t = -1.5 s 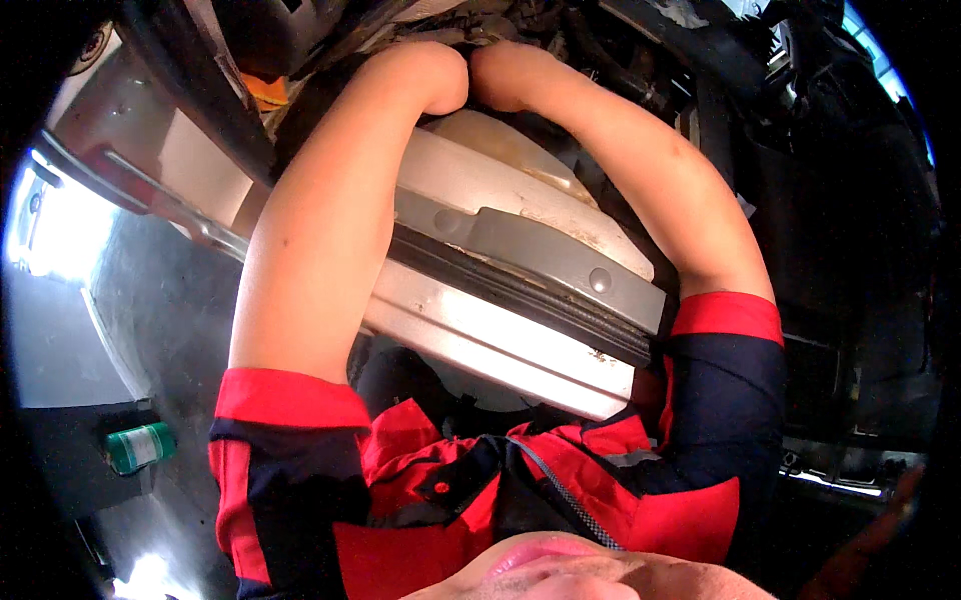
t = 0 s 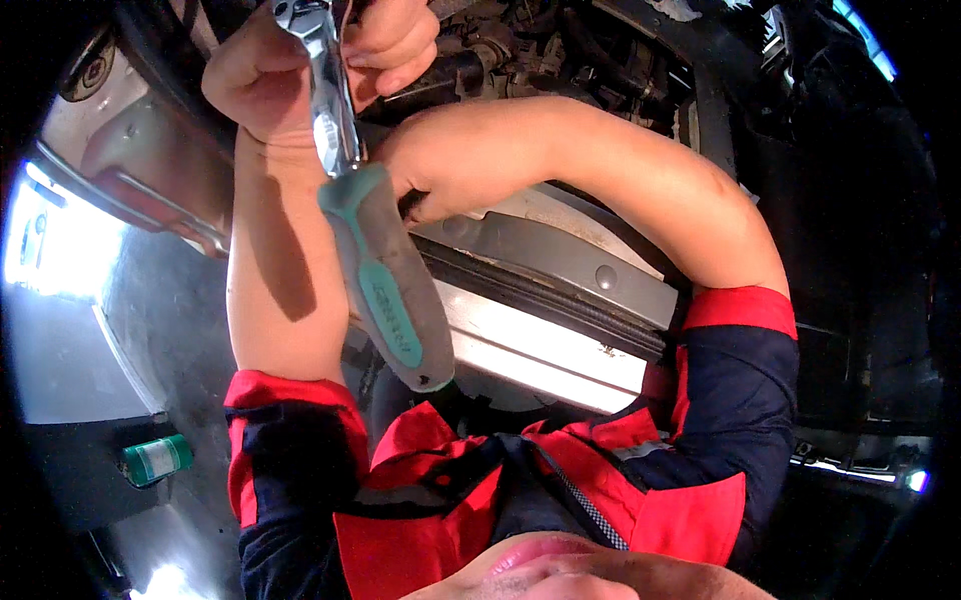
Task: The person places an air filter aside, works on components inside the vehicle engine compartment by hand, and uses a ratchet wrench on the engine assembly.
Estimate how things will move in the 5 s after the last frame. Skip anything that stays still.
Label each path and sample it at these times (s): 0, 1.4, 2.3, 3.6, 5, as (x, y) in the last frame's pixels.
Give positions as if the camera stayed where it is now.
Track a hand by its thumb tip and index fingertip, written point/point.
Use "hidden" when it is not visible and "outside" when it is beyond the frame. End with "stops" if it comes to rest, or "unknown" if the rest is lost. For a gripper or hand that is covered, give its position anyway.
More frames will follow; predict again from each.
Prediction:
ratchet wrench with green handle: (353, 187) (324, 207) (381, 187) (409, 203) (405, 188)
left hand: (321, 64)/outside (251, 145)/(317, 109) (317, 128)/(386, 80) (348, 110)/(411, 101) (350, 120)/(410, 97)
right hand: (416, 226)/(396, 216) (386, 123)/(370, 124) (386, 143)/(370, 141) (392, 148)/(369, 147) (348, 141)/(344, 141)

